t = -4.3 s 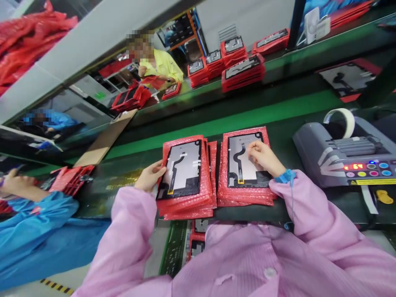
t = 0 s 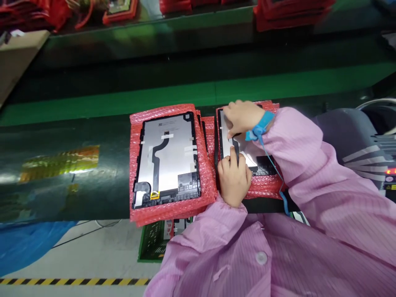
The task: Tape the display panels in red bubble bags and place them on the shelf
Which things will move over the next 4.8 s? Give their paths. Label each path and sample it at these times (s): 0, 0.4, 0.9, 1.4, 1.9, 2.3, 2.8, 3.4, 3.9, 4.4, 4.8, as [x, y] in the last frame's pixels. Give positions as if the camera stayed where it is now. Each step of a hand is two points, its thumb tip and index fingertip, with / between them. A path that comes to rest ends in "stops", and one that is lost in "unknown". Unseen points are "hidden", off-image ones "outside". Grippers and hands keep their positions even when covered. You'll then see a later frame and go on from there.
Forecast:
white tape strip: hidden [380, 198] [380, 198] outside [243, 128] [244, 127] [243, 125] [241, 125] [242, 125] hidden hidden
left hand: [244, 165]/[241, 156] [248, 153]/[245, 145] [252, 149]/[249, 136] [251, 148]/[249, 135] [251, 146]/[247, 133] [251, 146]/[247, 133] [251, 146]/[247, 133] [251, 146]/[247, 135] [251, 147]/[247, 133] [250, 148]/[242, 134] [250, 147]/[239, 134]
right hand: [230, 133]/[232, 124] [312, 162]/[312, 159] outside outside [245, 122]/[247, 129] [245, 123]/[245, 129] [245, 121]/[245, 128] [243, 124]/[245, 129] [263, 116]/[269, 116] [242, 123]/[236, 122] [239, 124]/[239, 127]

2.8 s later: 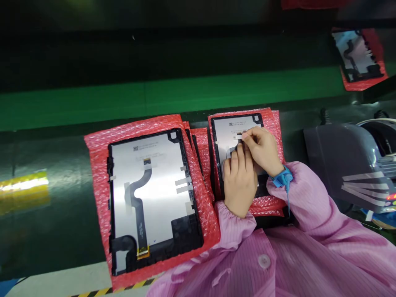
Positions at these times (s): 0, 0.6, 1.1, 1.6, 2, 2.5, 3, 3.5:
left hand: [252, 166]/[246, 149] [252, 166]/[246, 150] [252, 166]/[246, 148] [251, 166]/[240, 149] [250, 165]/[237, 149] [250, 165]/[238, 149] [250, 165]/[238, 149] [220, 166]/[215, 156]
right hand: [244, 135]/[244, 143] [241, 138]/[244, 144] [265, 130]/[270, 128] [239, 136]/[232, 133] [236, 138]/[236, 140] [236, 140]/[234, 140] [233, 137]/[242, 125] [265, 148]/[270, 153]

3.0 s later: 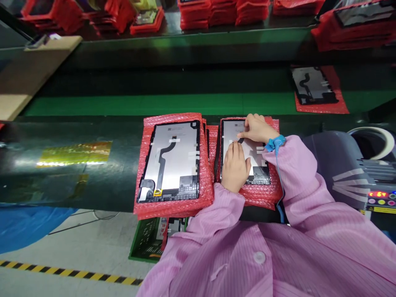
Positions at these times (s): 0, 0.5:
left hand: [248, 158]/[240, 144] [223, 154]/[221, 147]
right hand: [238, 136]/[246, 128] [263, 147]/[267, 152]

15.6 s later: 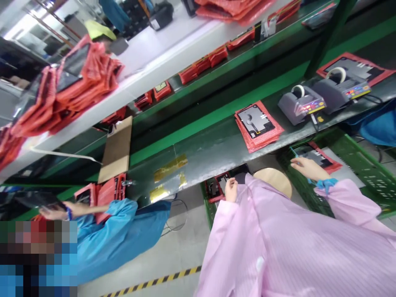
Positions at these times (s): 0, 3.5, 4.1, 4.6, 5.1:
pair of display panels with red bubble bags: hidden [265, 100] [262, 117] [259, 123] [259, 123]
white tape strip: [314, 120] [314, 120] [314, 120] [314, 120] [297, 115]
right hand: [292, 163]/[289, 162] [286, 92]/[278, 91] [270, 121]/[271, 117] [299, 123]/[301, 123] [298, 107]/[300, 112]

